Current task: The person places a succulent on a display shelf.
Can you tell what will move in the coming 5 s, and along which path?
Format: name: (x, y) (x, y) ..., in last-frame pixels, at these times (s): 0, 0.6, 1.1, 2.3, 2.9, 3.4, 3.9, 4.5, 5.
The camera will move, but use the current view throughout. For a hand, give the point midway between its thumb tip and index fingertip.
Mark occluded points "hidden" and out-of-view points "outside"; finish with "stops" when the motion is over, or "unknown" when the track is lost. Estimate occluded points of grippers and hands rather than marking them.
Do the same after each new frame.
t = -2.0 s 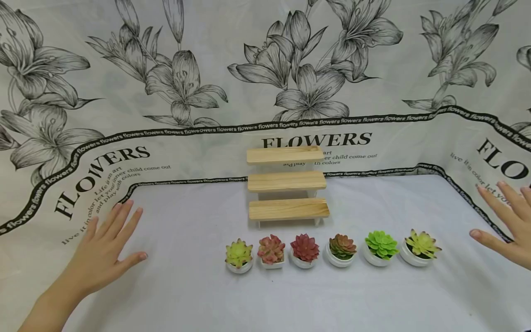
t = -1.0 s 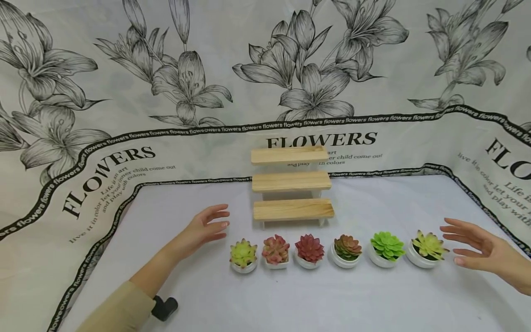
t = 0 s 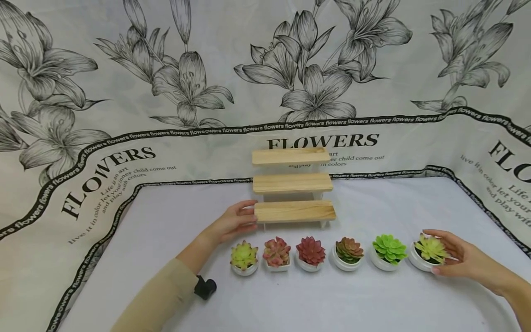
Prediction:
yellow-green succulent in round white pot: (428, 253) (428, 254) (430, 252) (442, 230) (439, 220) (437, 210) (431, 196) (423, 181) (413, 172)
right hand: (433, 244) (434, 251) (437, 250) (447, 229) (447, 219) (444, 209) (438, 195) (432, 181) (423, 172)

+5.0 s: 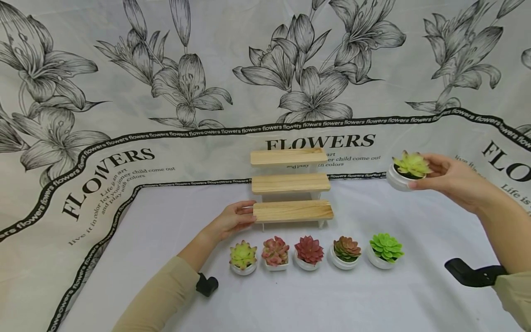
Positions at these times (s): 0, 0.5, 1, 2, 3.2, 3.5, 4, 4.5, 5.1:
yellow-green succulent in round white pot: (408, 172) (399, 160) (383, 155) (341, 139) (294, 143) (286, 143) (273, 147) stops
right hand: (418, 171) (408, 162) (393, 153) (349, 141) (306, 141) (297, 142) (282, 146) stops

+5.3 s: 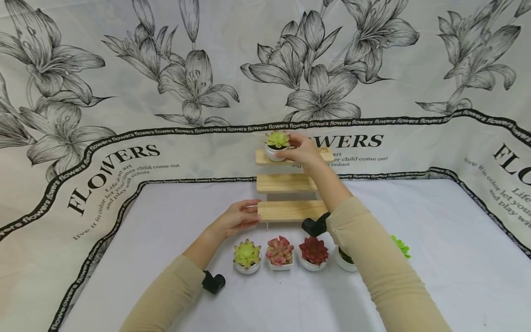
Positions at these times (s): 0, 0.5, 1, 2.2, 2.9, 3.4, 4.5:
right hand: (288, 145) (293, 144) (299, 140) (323, 173) (358, 189) (384, 199) (412, 225)

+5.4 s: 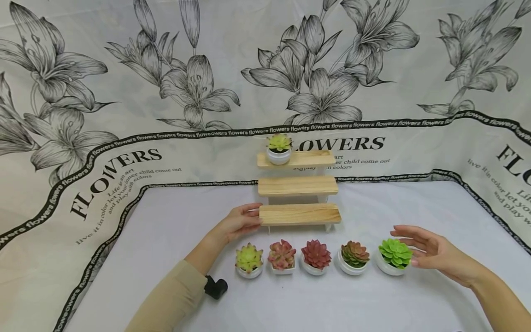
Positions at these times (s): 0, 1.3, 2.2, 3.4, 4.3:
bright green succulent in round white pot: (394, 256) (395, 256) (395, 253) (403, 235) (401, 226)
right hand: (408, 241) (399, 255) (402, 254) (408, 235) (407, 226)

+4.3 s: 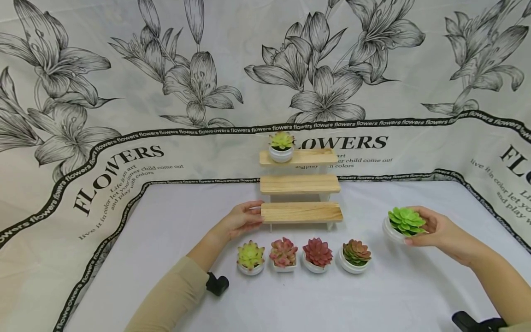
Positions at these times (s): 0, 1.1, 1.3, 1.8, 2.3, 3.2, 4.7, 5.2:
bright green succulent in round white pot: (404, 225) (392, 201) (389, 196) (379, 180) (364, 162) (339, 155) (320, 144) (320, 145)
right hand: (409, 226) (398, 200) (395, 196) (383, 181) (369, 162) (347, 156) (329, 143) (331, 144)

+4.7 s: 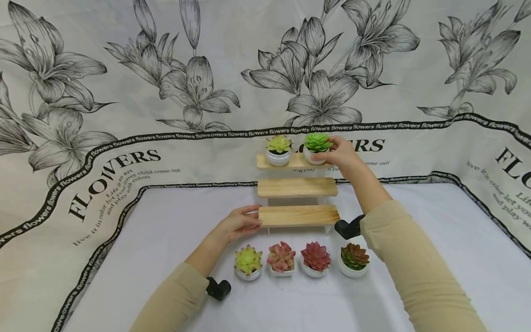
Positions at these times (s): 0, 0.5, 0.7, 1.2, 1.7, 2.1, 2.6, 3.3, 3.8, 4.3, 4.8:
right hand: (326, 147) (328, 147) (330, 148) (343, 148) (354, 158) (361, 168) (372, 202) (372, 234) (369, 248) (362, 256) (360, 257)

